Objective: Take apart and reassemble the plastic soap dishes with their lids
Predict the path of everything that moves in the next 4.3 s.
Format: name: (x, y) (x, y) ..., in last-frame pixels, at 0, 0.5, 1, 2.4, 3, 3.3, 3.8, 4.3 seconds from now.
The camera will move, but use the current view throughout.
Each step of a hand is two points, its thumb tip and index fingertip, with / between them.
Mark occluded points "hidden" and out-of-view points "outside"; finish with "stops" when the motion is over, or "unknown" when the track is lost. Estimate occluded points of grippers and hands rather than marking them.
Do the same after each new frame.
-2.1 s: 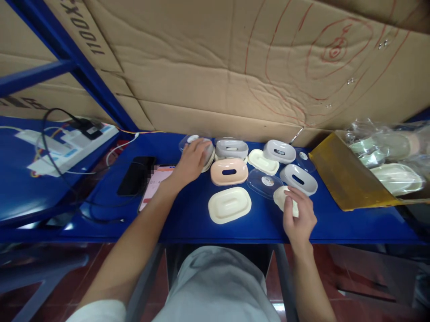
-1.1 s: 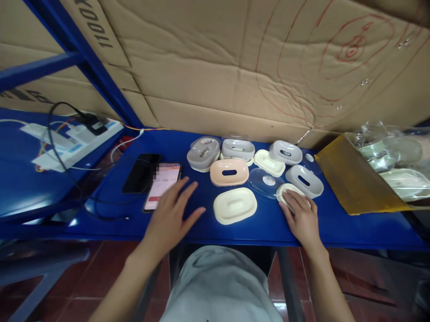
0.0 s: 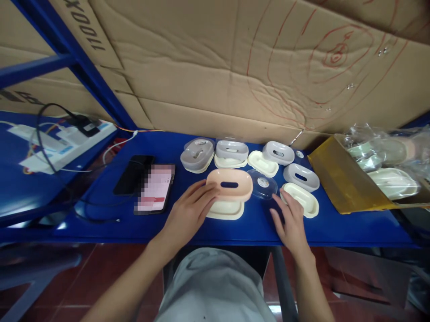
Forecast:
peach slotted soap tray: (229, 184) (224, 200) (222, 199) (228, 198) (254, 179) stops
grey slotted soap tray: (197, 156) (197, 156) (197, 156) (197, 156) (197, 156) (197, 156) (199, 148) (237, 206)
clear lid with sticker: (200, 148) (200, 148) (200, 148) (200, 148) (203, 143) (213, 191) (211, 187) (211, 187)
clear lid with sticker: (262, 185) (262, 185) (262, 185) (230, 195) (255, 176) stops
left hand: (213, 199)/(222, 190) (211, 215)/(214, 208) (210, 216)/(212, 212) (209, 207)/(210, 187) (206, 158)/(199, 140) (214, 210)/(211, 187) (197, 159)/(198, 151) (228, 227)/(239, 215)
right hand: (270, 211)/(269, 194) (238, 219)/(229, 208) (231, 218)/(219, 208) (239, 211)/(231, 195) (246, 219)/(240, 206) (245, 217)/(240, 203) (245, 217)/(241, 204) (247, 225)/(238, 213)

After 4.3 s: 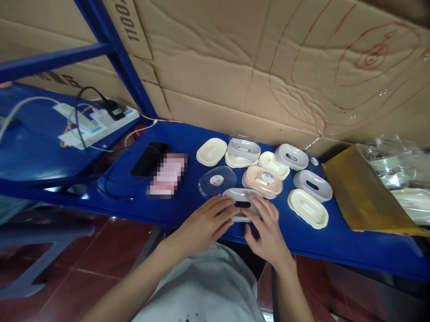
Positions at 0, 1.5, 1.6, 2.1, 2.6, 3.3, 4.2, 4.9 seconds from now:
grey slotted soap tray: (242, 204) (236, 208) (237, 209) (238, 208) (239, 209) (237, 210) (211, 164) (211, 164)
grey slotted soap tray: (312, 186) (312, 186) (312, 186) (312, 186) (312, 186) (312, 186) (312, 186) (272, 215)
cream soap dish base: (308, 208) (308, 208) (308, 208) (308, 208) (308, 208) (308, 208) (264, 217) (241, 212)
clear lid with sticker: (216, 182) (216, 182) (216, 182) (218, 179) (239, 206) (237, 208) (212, 160) (212, 160)
left hand: (231, 223)/(243, 213) (224, 227)/(226, 200) (224, 226)/(227, 202) (215, 199)/(218, 184) (225, 221)/(232, 202) (228, 229)/(229, 209) (239, 232)/(251, 217) (237, 231)/(249, 216)
right hand: (250, 224)/(242, 211) (242, 228)/(236, 217) (243, 226)/(236, 216) (244, 229)/(239, 215) (253, 227)/(267, 202) (247, 229)/(241, 214) (280, 237)/(275, 220) (276, 239)/(272, 228)

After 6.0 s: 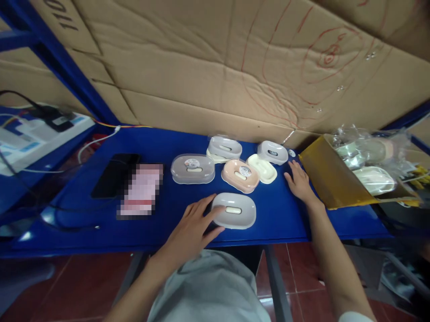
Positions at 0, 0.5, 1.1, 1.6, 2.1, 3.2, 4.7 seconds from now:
grey slotted soap tray: (233, 210) (234, 209) (234, 212) (232, 214) (230, 215) (231, 218) (307, 189)
cream soap dish base: (262, 168) (262, 168) (262, 168) (262, 168) (262, 168) (262, 168) (234, 220)
clear lid with sticker: (292, 160) (293, 189) (233, 208) (230, 212) (229, 211) (231, 214) (308, 186)
left hand: (220, 225)/(226, 208) (221, 224)/(226, 207) (222, 227)/(222, 194) (222, 231)/(220, 196) (219, 234)/(224, 199) (222, 235)/(226, 200) (227, 235)/(234, 225)
right hand: (286, 171)/(287, 161) (288, 197)/(295, 185) (247, 231)/(234, 228) (236, 234)/(224, 232) (235, 235)/(220, 229) (230, 237)/(223, 220) (271, 180)/(264, 170)

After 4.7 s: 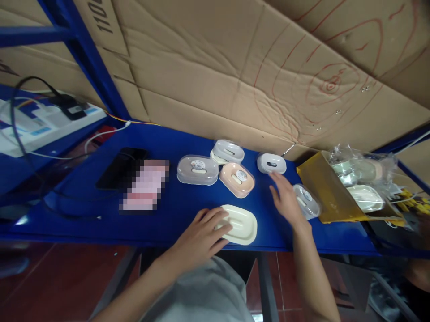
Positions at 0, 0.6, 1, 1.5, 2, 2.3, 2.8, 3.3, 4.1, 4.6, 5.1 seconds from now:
grey slotted soap tray: (271, 164) (230, 212) (220, 210) (222, 211) (219, 208) (218, 212) (210, 213) (206, 212) (264, 186) (270, 180) (270, 180)
grey slotted soap tray: (229, 151) (229, 151) (229, 151) (229, 151) (229, 151) (229, 151) (229, 151) (229, 151) (229, 151) (232, 148) (217, 149)
clear lid with sticker: (228, 146) (228, 146) (228, 146) (227, 149) (228, 192) (228, 202) (221, 209) (218, 209) (271, 181) (273, 178) (275, 175)
left hand: (225, 240)/(232, 231) (212, 230)/(219, 196) (213, 227)/(220, 204) (211, 227)/(219, 204) (213, 229)/(209, 187) (213, 228)/(216, 195) (215, 230)/(216, 196) (215, 229)/(216, 194) (213, 224)/(217, 196) (212, 222)/(219, 201) (211, 221)/(218, 200)
right hand: (271, 189)/(265, 179) (241, 234)/(227, 224) (230, 225)/(219, 217) (232, 148)/(232, 141) (242, 210)/(238, 202) (235, 224)/(231, 212) (227, 228)/(219, 215) (225, 229)/(211, 217) (273, 181)/(269, 169) (236, 159)/(234, 154) (228, 158)/(223, 153)

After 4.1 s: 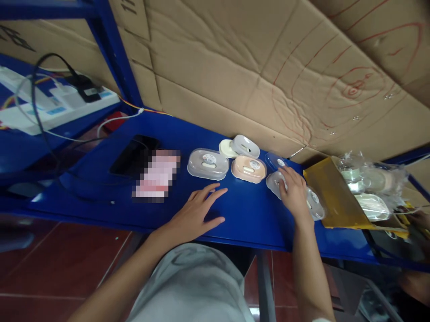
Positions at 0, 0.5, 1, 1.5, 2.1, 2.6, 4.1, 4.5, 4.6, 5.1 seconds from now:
grey slotted soap tray: (279, 185) (289, 196) stops
grey slotted soap tray: (246, 148) (248, 144) (232, 144) (240, 143) (279, 156) (279, 156) (229, 211) stops
cream soap dish base: (228, 148) (228, 148) (228, 148) (228, 148) (233, 151) (252, 178) hidden hidden hidden hidden
clear lid with sticker: (281, 182) (286, 186) (292, 191) stops
clear lid with sticker: (277, 163) (277, 163) (277, 163) (277, 163) (277, 163) (277, 163) (277, 163) (282, 164) (280, 164) (233, 202)
left hand: (221, 217)/(227, 190) (219, 215)/(227, 195) (219, 214)/(227, 194) (220, 214)/(228, 195) (219, 213)/(227, 195) (221, 211)/(224, 182) (222, 227)/(231, 208) (217, 226)/(231, 207) (218, 224)/(231, 202) (224, 224)/(225, 186)
right hand: (282, 181)/(278, 169) (245, 156)/(243, 150) (238, 154)/(233, 148) (244, 154)/(242, 148) (247, 160)/(244, 154) (263, 200)/(258, 194) (267, 180)/(260, 171) (278, 170)/(278, 156) (277, 171)/(277, 155) (224, 225)/(223, 196)

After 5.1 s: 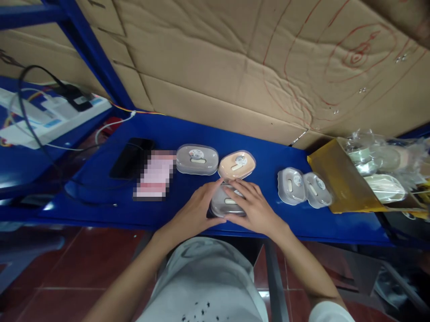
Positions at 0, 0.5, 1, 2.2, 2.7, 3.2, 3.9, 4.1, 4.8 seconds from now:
peach slotted soap tray: (237, 166) (237, 166) (240, 162) (285, 151) stops
grey slotted soap tray: (197, 160) (197, 160) (199, 157) (218, 154) (212, 150) (212, 150) (213, 152) (220, 158) (225, 174)
grey slotted soap tray: (317, 191) (317, 191) (317, 191) (312, 184) (276, 185) (267, 191) (314, 173) (309, 172) (309, 172)
grey slotted soap tray: (292, 186) (292, 186) (292, 186) (292, 186) (292, 186) (292, 186) (292, 186) (252, 150) (253, 165)
grey slotted soap tray: (230, 201) (230, 200) (229, 135) stops
clear lid with sticker: (197, 157) (197, 157) (199, 152) (219, 150) (213, 146) (213, 146) (214, 147) (212, 148) (207, 149)
clear lid with sticker: (239, 163) (239, 163) (241, 157) (287, 148) stops
clear lid with sticker: (294, 182) (294, 182) (294, 182) (294, 182) (294, 182) (294, 182) (294, 182) (255, 146) hidden
clear lid with sticker: (231, 195) (229, 196) (229, 131) stops
left hand: (225, 218)/(222, 180) (226, 216)/(226, 181) (206, 176)/(206, 161) (217, 173)/(222, 159) (251, 194)/(262, 178) (249, 199)/(256, 182) (219, 162)/(226, 146) (222, 166)/(226, 152) (233, 189)/(230, 179)
right hand: (225, 218)/(221, 190) (224, 219)/(221, 193) (237, 178)/(231, 164) (304, 185)/(310, 174) (273, 189)/(269, 175) (274, 199)/(271, 186) (292, 175)/(281, 158) (264, 164)/(251, 149) (260, 165)/(254, 159)

